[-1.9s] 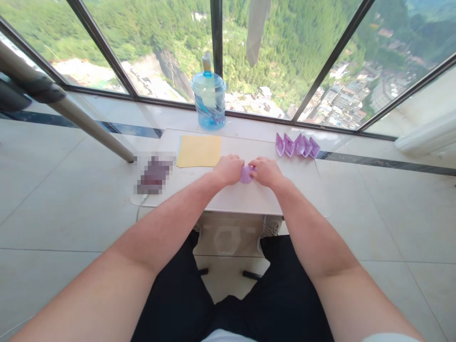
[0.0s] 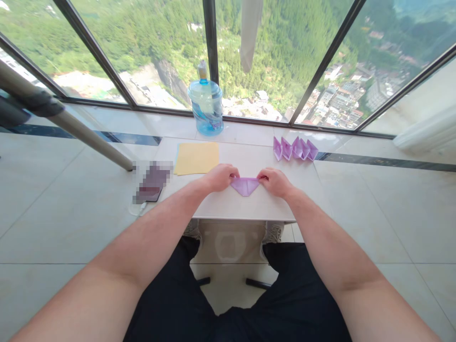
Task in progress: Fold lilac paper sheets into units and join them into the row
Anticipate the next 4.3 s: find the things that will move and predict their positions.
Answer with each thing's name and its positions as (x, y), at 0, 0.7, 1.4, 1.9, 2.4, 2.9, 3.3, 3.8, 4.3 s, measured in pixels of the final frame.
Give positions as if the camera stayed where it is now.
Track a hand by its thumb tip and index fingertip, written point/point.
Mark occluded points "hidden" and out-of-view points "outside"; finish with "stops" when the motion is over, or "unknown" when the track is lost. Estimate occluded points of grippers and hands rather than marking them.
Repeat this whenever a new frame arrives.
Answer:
left hand: (231, 178)/(238, 180) (236, 179)/(239, 181) (234, 182)/(244, 182) (236, 186)/(244, 187) (241, 183)/(244, 181) (239, 183)/(244, 182) (237, 183)/(243, 183) (237, 183)/(243, 183) (240, 187)/(246, 180)
right hand: (261, 179)/(256, 180) (253, 182)/(250, 181) (252, 183)/(249, 184) (256, 185)/(253, 186) (256, 179)/(253, 180) (261, 183)/(254, 181) (261, 185)/(256, 183) stops

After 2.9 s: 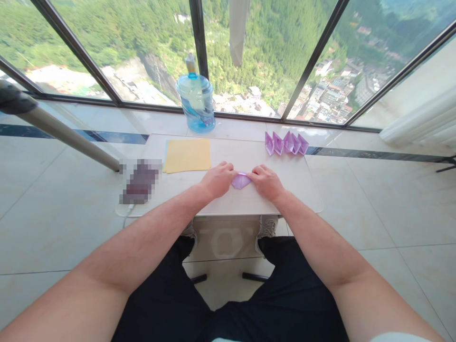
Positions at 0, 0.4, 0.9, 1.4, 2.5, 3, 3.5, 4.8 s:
folded lilac paper sheet: (241, 181) (241, 181) (241, 181) (241, 181) (248, 178) (243, 176) (242, 173) (238, 163)
left hand: (231, 179)/(237, 177) (229, 179)/(235, 179) (229, 179)/(235, 179) (232, 183)/(238, 175) (233, 183)/(229, 179) (244, 186)/(240, 173) (239, 180)/(241, 170) (233, 154)/(226, 155)
right hand: (253, 178)/(246, 177) (253, 180)/(248, 178) (253, 182)/(250, 180) (251, 182)/(244, 175) (260, 182)/(263, 180) (249, 178)/(250, 173) (249, 175)/(247, 175) (250, 157)/(254, 161)

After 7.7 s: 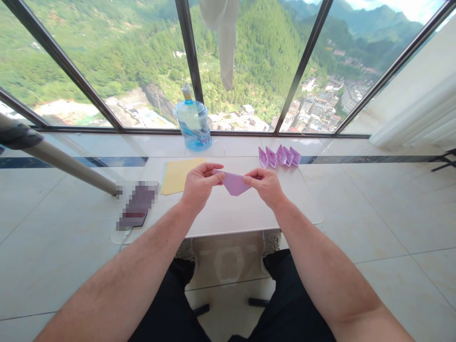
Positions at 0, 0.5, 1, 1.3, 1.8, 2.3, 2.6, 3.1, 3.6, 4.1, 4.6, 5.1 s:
folded lilac paper sheet: (235, 183) (235, 182) (236, 188) (233, 191) (232, 194) (231, 190) (231, 188) (230, 197) (228, 205) (229, 206) (228, 204) (231, 200)
left hand: (228, 174)/(223, 169) (223, 171)/(218, 173) (229, 179)/(227, 175) (229, 182)/(226, 185) (229, 186)/(229, 189) (230, 187)/(230, 190) (231, 186)/(232, 187) (236, 188)/(232, 191) (237, 194)/(231, 195) (239, 195)/(232, 196) (236, 192)/(230, 194) (240, 186)/(234, 189)
right hand: (242, 179)/(244, 180) (243, 179)/(246, 180) (241, 183)/(243, 185) (240, 185)/(242, 188) (238, 188)/(239, 190) (235, 190)/(236, 187) (236, 188)/(236, 186) (241, 189)/(235, 186) (240, 193)/(234, 191) (241, 194)/(231, 191) (237, 191)/(236, 182) (236, 185)/(239, 187)

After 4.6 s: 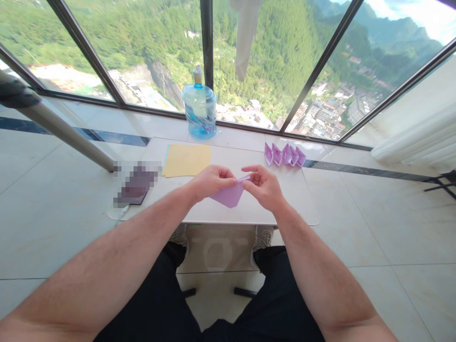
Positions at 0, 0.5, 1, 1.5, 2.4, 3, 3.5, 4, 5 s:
folded lilac paper sheet: (230, 194) (234, 190) (234, 192) (237, 189) (238, 189) (241, 185) (248, 180) (259, 175) (241, 185)
left hand: (241, 183)/(233, 185) (245, 178)/(238, 180) (246, 178)/(236, 182) (247, 176)/(237, 182) (247, 177)/(239, 181) (243, 178)/(237, 182) (240, 180)/(233, 185) (233, 185)/(228, 188) (248, 183)/(246, 174)
right hand: (242, 182)/(241, 174) (241, 177)/(243, 178) (242, 175)/(243, 179) (243, 174)/(243, 179) (244, 172)/(246, 176) (248, 168)/(248, 172) (257, 164)/(259, 169) (272, 160)/(275, 166) (247, 173)/(252, 162)

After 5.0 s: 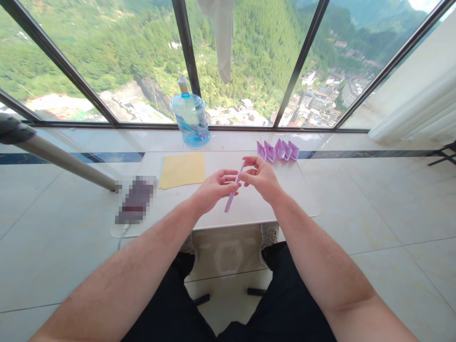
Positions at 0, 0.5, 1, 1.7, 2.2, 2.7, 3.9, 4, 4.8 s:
left hand: (241, 185)/(239, 175) (239, 182)/(232, 171) (239, 181)/(234, 169) (236, 182)/(234, 168) (223, 175)/(229, 163) (231, 172)/(231, 170) (229, 171)/(227, 166) stops
right hand: (238, 174)/(243, 163) (235, 178)/(239, 176) (235, 180)/(238, 178) (242, 176)/(235, 170) (244, 176)/(234, 172) (241, 178)/(234, 164) (241, 171)/(242, 171) (241, 171)/(241, 172) (243, 170)/(240, 163)

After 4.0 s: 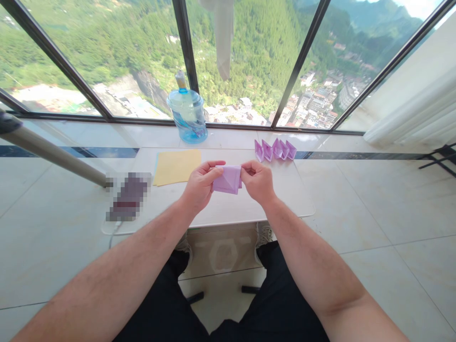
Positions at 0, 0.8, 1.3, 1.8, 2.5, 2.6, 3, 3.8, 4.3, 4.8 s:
folded lilac paper sheet: (227, 180) (228, 178) (218, 170) (215, 172) (207, 172) (209, 171) (216, 173) (228, 184) (228, 180) (230, 183)
left hand: (225, 169)/(224, 164) (225, 167)/(224, 166) (212, 161)/(214, 166) (202, 155)/(214, 166) (188, 152)/(202, 165) (191, 153)/(203, 167) (211, 159)/(210, 166) (231, 174)/(224, 176) (226, 170)/(221, 174) (230, 176)/(226, 177)
right hand: (238, 169)/(238, 170) (240, 168)/(237, 161) (216, 186)/(211, 186) (217, 194)/(211, 194) (214, 185)/(212, 179) (215, 179)/(214, 177) (224, 172)/(223, 174) (230, 173)/(229, 175) (232, 170)/(232, 167) (231, 173)/(231, 173)

